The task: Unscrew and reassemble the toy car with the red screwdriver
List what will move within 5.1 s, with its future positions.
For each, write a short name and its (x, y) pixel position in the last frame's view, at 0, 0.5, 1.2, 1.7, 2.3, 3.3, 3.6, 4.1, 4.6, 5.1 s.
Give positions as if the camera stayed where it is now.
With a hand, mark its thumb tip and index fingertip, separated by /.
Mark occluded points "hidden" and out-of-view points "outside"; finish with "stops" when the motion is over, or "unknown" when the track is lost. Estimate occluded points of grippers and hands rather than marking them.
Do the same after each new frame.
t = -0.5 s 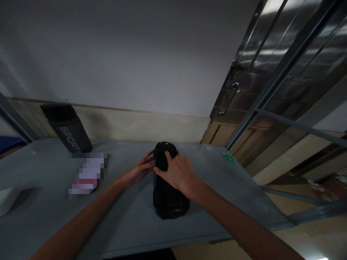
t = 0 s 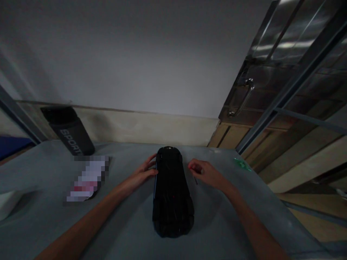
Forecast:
right hand: (191, 171)/(190, 171) (191, 175)/(190, 177) (184, 186)/(185, 188) (188, 174)/(190, 177) (183, 175)/(186, 175) (182, 175)/(188, 173) (183, 176)/(188, 173) (187, 172)/(192, 172) (216, 187)/(214, 188) (211, 182)/(211, 186)

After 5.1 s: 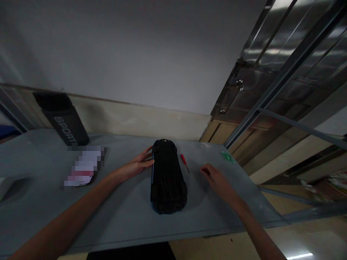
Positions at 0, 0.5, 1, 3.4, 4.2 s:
small red screwdriver: (185, 162) (185, 162) (185, 162) (185, 162) (187, 150)
right hand: (201, 171)/(201, 174) (154, 164)/(156, 167) (153, 165)/(155, 167) unknown

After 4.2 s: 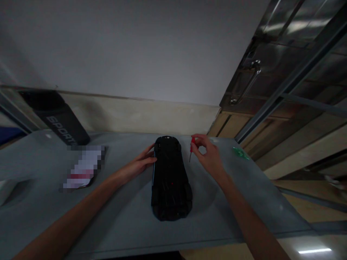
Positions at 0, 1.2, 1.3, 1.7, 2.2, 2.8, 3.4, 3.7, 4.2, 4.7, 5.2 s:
small red screwdriver: (192, 148) (187, 151) (188, 151) (188, 151) (188, 151) (191, 154) stops
right hand: (191, 145)/(190, 139) (188, 151)/(186, 146) (188, 151)/(186, 146) (189, 152)/(186, 146) (187, 152)/(185, 148) (190, 151)/(183, 146) (189, 152)/(182, 146) (190, 152)/(182, 147) (188, 152)/(182, 149) (188, 151)/(183, 149) (188, 152)/(183, 146)

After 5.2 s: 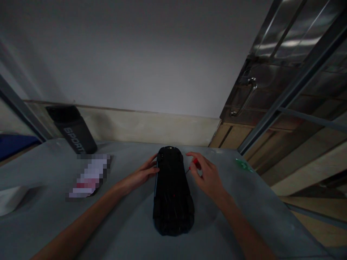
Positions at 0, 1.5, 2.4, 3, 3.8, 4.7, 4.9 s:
small red screwdriver: (192, 164) (156, 168) hidden hidden hidden hidden hidden
right hand: (190, 162)/(185, 156) (155, 161)/(156, 166) (157, 161)/(156, 162) (152, 161)/(156, 165) unknown

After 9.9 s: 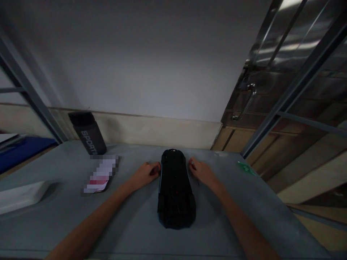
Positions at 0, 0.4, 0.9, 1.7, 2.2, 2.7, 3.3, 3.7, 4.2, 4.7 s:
small red screwdriver: (195, 174) (195, 174) (195, 174) (195, 174) (195, 174) (195, 172) (195, 162) (192, 159) stops
right hand: (191, 166)/(189, 164) (190, 166)/(189, 165) (191, 166)/(189, 165) (191, 166)/(189, 165) (191, 166)/(189, 165) (193, 172)/(190, 168) (194, 161)/(192, 155) (192, 159)/(194, 153) (190, 162)/(190, 157) (187, 161)/(192, 156)

